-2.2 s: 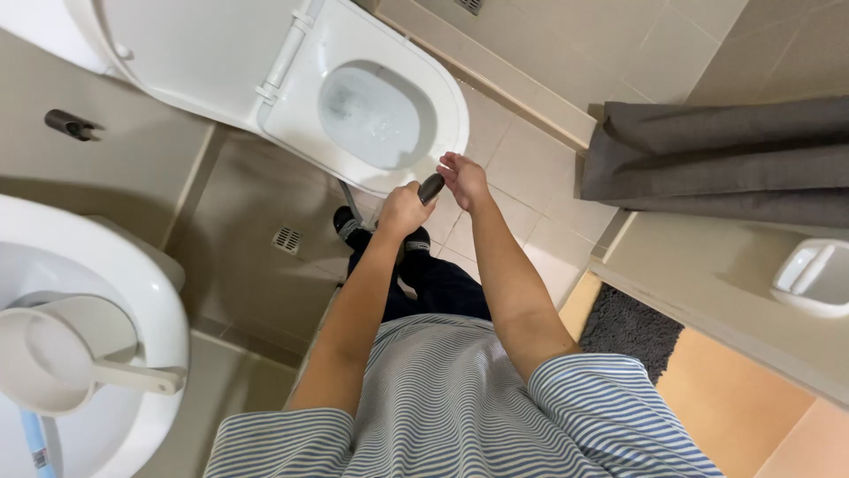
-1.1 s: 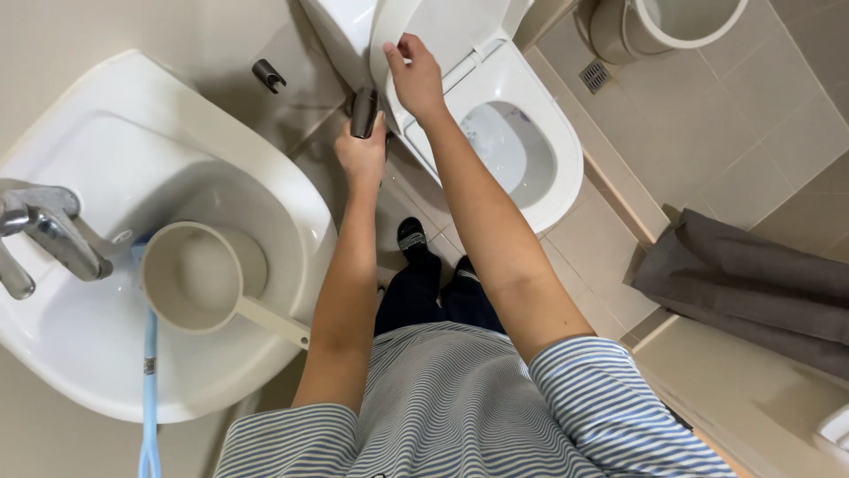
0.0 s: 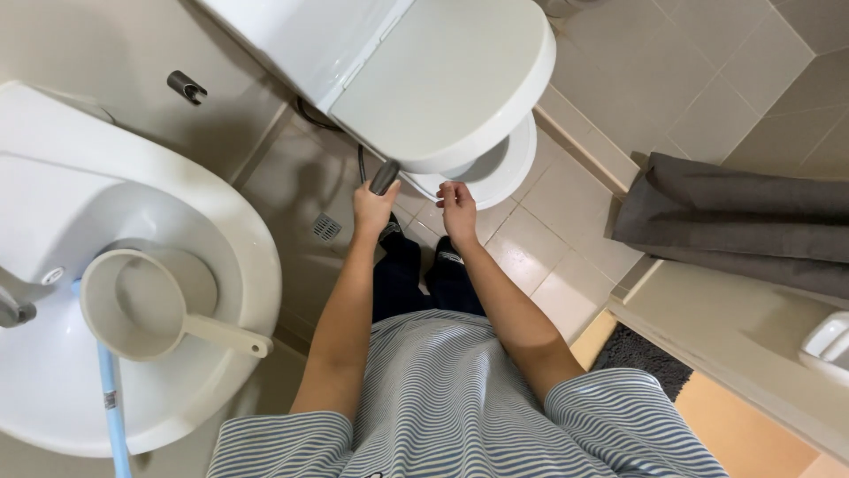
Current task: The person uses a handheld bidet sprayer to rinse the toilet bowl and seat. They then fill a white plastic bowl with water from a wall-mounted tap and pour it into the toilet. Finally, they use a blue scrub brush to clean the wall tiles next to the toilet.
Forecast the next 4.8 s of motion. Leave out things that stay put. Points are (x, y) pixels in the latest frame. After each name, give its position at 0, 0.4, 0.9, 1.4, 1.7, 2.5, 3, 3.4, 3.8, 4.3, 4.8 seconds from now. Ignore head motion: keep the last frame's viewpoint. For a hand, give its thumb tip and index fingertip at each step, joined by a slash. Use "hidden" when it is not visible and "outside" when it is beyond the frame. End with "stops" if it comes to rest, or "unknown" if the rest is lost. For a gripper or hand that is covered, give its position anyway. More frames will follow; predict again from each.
dark handheld bidet sprayer: (385, 178) (370, 181) (376, 183) (390, 189) (412, 192) (460, 198) (469, 197) (475, 195) (472, 192) (471, 185) (501, 191)
left hand: (397, 182)/(389, 189) (383, 182)/(379, 195) (388, 185)/(381, 192) (402, 194)/(395, 196) (422, 198)/(412, 198) (469, 209)/(454, 205) (478, 206)/(460, 205) (487, 199)/(470, 199) (484, 197)/(471, 185) (483, 190)/(471, 185) (512, 199)/(488, 201)
right hand: (447, 183)/(440, 189) (407, 187)/(398, 183) (405, 175)/(398, 169) (414, 182)/(405, 180) (432, 176)/(422, 197) (509, 186)/(508, 199) (493, 177)/(479, 178) (488, 157)/(469, 174) (481, 155)/(472, 178) (479, 150)/(469, 170) (528, 178)/(511, 172)

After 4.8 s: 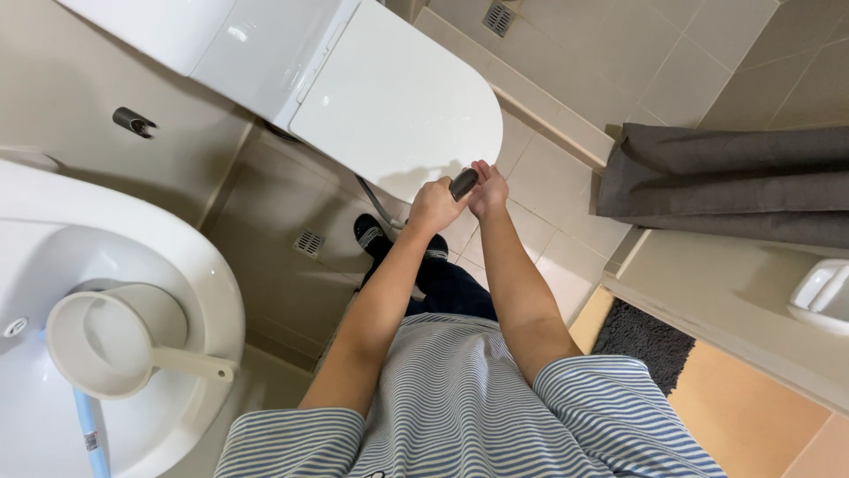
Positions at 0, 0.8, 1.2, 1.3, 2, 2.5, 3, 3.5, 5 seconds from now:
dark handheld bidet sprayer: (463, 183) (373, 130) (337, 132) (326, 128) (297, 81) (319, 116) (376, 124) (391, 132) (417, 83)
left hand: (474, 190)/(452, 195) (385, 140)/(366, 143) (351, 139)/(334, 146) (338, 134)/(323, 141) (311, 85)/(295, 95) (332, 118)/(316, 131) (389, 130)/(373, 141) (404, 139)/(387, 149) (432, 90)/(411, 100)
right hand: (496, 166)/(479, 162) (444, 126)/(428, 124) (393, 127)/(380, 131) (378, 122)/(366, 127) (353, 79)/(339, 83) (369, 96)/(356, 104) (413, 106)/(400, 116) (422, 115)/(409, 125) (437, 60)/(420, 65)

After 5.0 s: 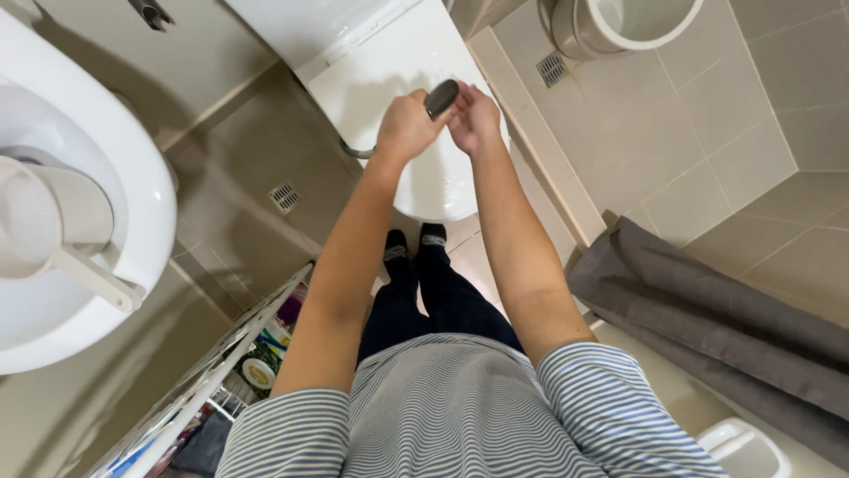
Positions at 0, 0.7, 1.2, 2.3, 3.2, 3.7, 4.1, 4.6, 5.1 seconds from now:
dark handheld bidet sprayer: (440, 98) (366, 89) (349, 56) outside (383, 51) (459, 161) (466, 188) (360, 131) (387, 111)
left hand: (452, 112)/(428, 111) (378, 99)/(358, 104) (362, 69)/(342, 72) (345, 5)/(327, 4) (390, 65)/(369, 64) (463, 173)/(444, 168) (471, 198)/(453, 196) (370, 142)/(348, 143) (393, 124)/(376, 125)
right hand: (473, 84)/(455, 81) (419, 90)/(406, 94) (399, 65)/(384, 69) (401, 4)/(390, 5) (435, 87)/(423, 86) (476, 149)/(463, 151) (490, 170)/(478, 167) (421, 142)/(406, 139) (419, 126)/(405, 125)

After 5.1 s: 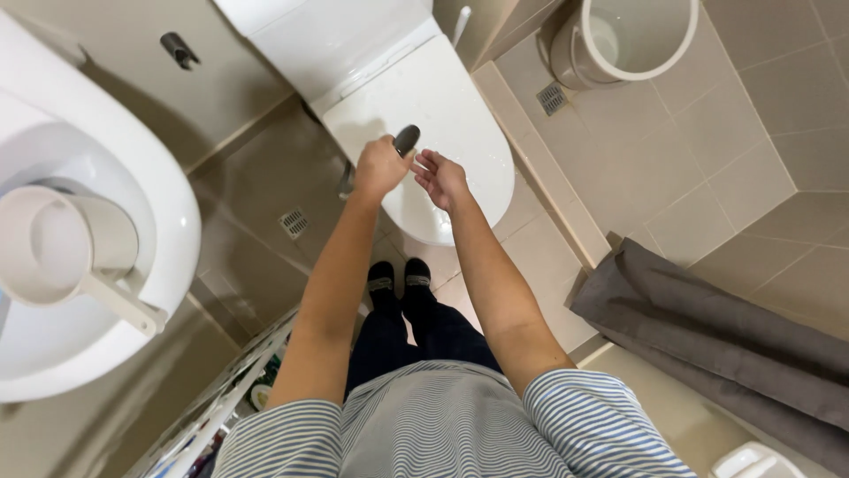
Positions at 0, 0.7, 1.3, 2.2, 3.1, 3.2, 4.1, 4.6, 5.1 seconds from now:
dark handheld bidet sprayer: (406, 139) (481, 155) (434, 51) (396, 15) (503, 185) (502, 197) (363, 241) (318, 207) (285, 157)
left hand: (412, 151)/(395, 152) (483, 170)/(464, 163) (440, 69)/(421, 65) (402, 35)/(384, 33) (506, 196)/(485, 190) (507, 206)/(486, 205) (367, 243)/(358, 229) (313, 219)/(291, 199) (305, 201)/(287, 188)
right hand: (435, 153)/(421, 152) (486, 157)/(480, 153) (480, 66)/(464, 60) (442, 32)/(423, 44) (515, 179)/(500, 179) (514, 187)/(499, 184) (369, 249)/(354, 227) (318, 216)/(334, 196) (276, 149)/(286, 147)

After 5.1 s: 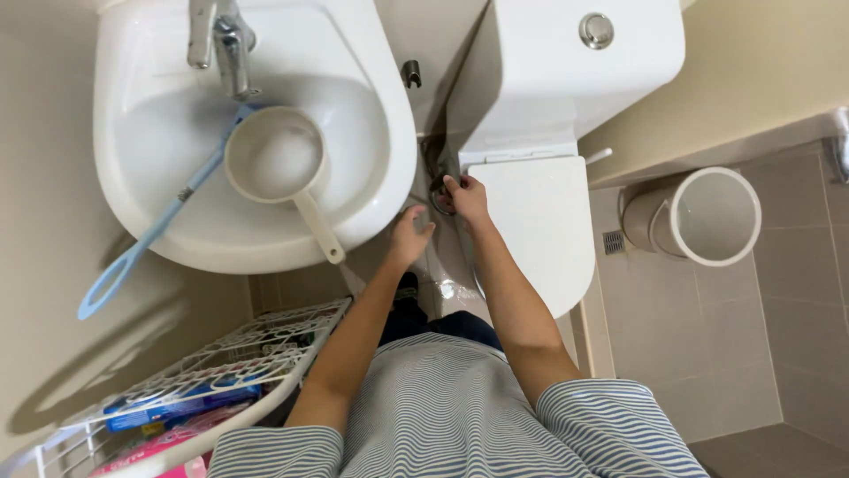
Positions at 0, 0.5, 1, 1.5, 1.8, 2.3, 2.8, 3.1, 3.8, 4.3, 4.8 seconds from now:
dark handheld bidet sprayer: (448, 186) (442, 93) (428, 77) (427, 82) (419, 67) stops
white plastic water dipper: (276, 155) (276, 155) (276, 155) (276, 155) (280, 156) (286, 155) (289, 151) (307, 137) (519, 243) (663, 375) (726, 411)
left hand: (434, 224)/(422, 207) (456, 206)/(448, 188) (465, 148)/(455, 135) (414, 129)/(412, 123) (322, 186)/(309, 179) (334, 202)/(309, 218) (321, 203)/(302, 207) (331, 204)/(314, 205) (473, 303)/(459, 285) (605, 408)/(599, 379) (669, 427)/(659, 402)
right hand: (445, 176)/(447, 179) (439, 99)/(444, 92) (429, 83)/(433, 76) (424, 85)/(437, 88) (424, 88)/(428, 78) (295, 162)/(281, 157) (298, 167)/(278, 153) (328, 148)/(300, 121) (539, 254)/(520, 223) (671, 367)/(680, 373) (721, 407)/(716, 404)

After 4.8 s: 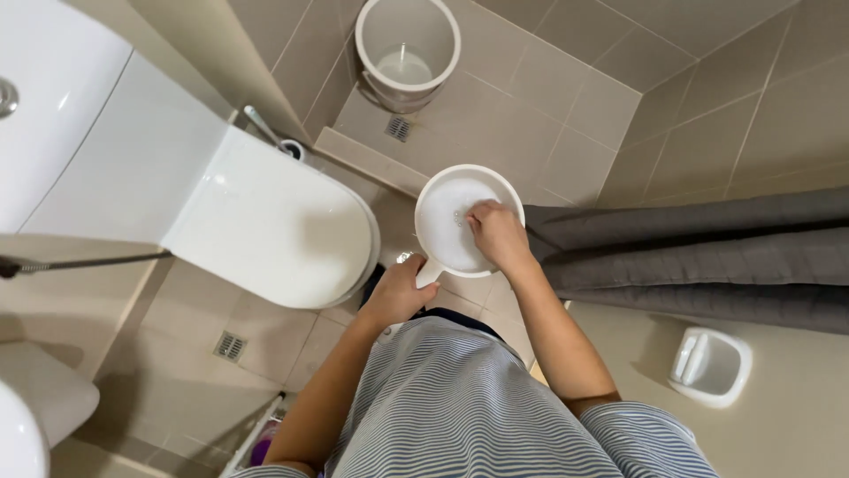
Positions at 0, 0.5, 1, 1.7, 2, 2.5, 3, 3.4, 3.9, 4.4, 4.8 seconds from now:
white plastic water dipper: (468, 220) (461, 154) (442, 90) outside outside outside outside outside outside outside outside
left hand: (437, 286)/(428, 269) (425, 214)/(419, 198) (415, 152)/(404, 133) (508, 39)/(485, 33) (525, 13)/(506, 15) outside outside outside outside outside outside
right hand: (469, 218)/(468, 217) (455, 170)/(439, 162) (449, 104)/(435, 87) outside outside outside outside outside outside outside outside

